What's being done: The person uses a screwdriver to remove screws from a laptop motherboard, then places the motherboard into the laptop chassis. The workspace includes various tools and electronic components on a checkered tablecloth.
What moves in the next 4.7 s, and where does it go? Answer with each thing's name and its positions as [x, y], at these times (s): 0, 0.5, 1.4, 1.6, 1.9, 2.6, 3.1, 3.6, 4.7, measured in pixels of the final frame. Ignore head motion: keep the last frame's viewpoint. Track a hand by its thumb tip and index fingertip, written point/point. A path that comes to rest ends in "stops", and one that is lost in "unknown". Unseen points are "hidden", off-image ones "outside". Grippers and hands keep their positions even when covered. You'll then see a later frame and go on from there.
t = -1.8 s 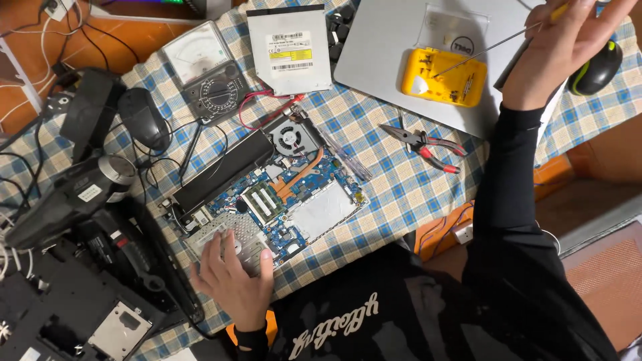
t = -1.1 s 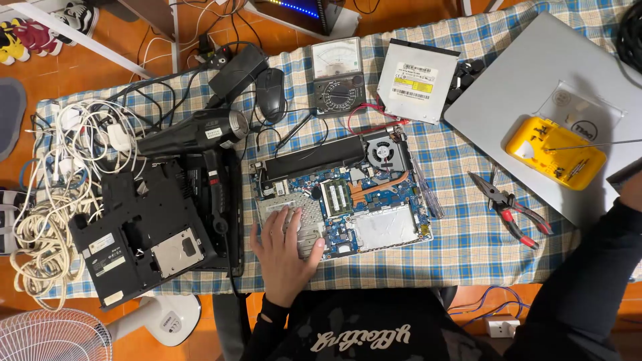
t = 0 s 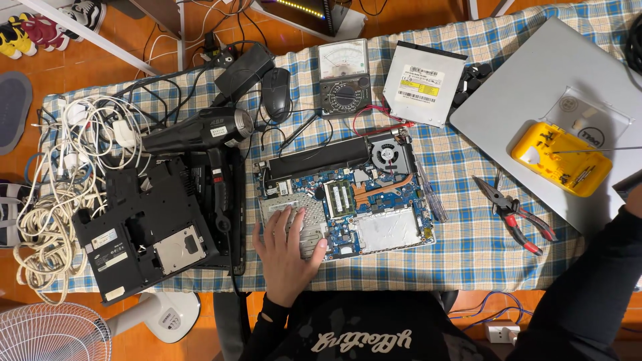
red and yellow screwdriver: [617, 149] outside outside outside outside [494, 94] [473, 106] [470, 105] [474, 109]
left hand: [323, 239]/[301, 212] [318, 232]/[298, 208] [329, 241]/[306, 214] [332, 239]/[304, 209] [362, 227]/[348, 189] [367, 176]/[371, 155] [375, 177]/[378, 151] [377, 180]/[378, 154] [378, 182]/[382, 156]

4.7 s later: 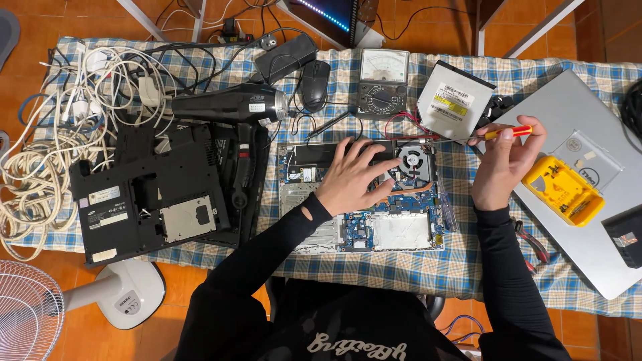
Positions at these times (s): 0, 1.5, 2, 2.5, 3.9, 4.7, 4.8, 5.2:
red and yellow screwdriver: [488, 135] [489, 135] [487, 135] [488, 134] [478, 144] stops
right hand: [507, 131]/[517, 122] [509, 131]/[518, 123] [507, 132]/[515, 124] [506, 130]/[515, 123] [494, 141]/[506, 135] [491, 143]/[505, 138] stops

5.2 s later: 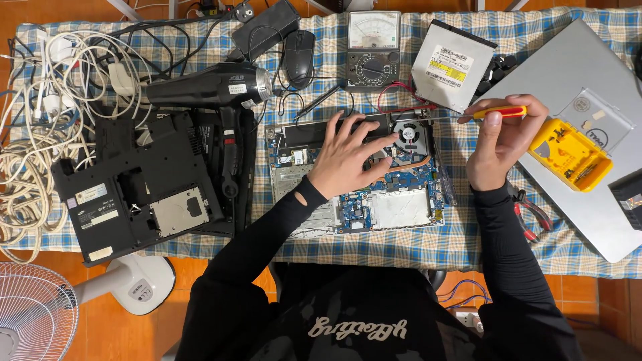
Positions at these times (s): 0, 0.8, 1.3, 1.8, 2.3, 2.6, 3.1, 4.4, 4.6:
red and yellow screwdriver: [478, 115] [477, 116] [479, 114] [447, 100] [411, 87] [413, 84] [415, 86] [427, 82] [425, 87]
right hand: [492, 111]/[507, 105] [490, 113]/[507, 106] [492, 111]/[508, 104] [447, 104]/[467, 84] [408, 92]/[405, 71] [409, 91]/[404, 70] [410, 89]/[404, 67] [423, 86]/[417, 65] [419, 91]/[417, 73]

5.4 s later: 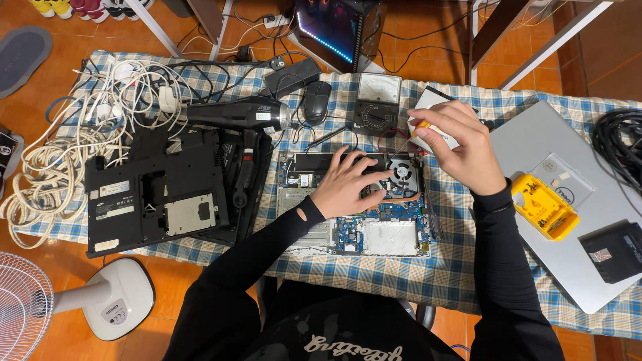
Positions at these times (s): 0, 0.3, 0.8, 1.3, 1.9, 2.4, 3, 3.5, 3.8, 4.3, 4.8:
right hand: [415, 133]/[413, 115] [414, 136]/[411, 116] [414, 136]/[411, 121] [417, 134]/[413, 120] [418, 132]/[415, 115] [421, 132]/[416, 116] [428, 127]/[422, 108] [422, 128]/[419, 110] stops

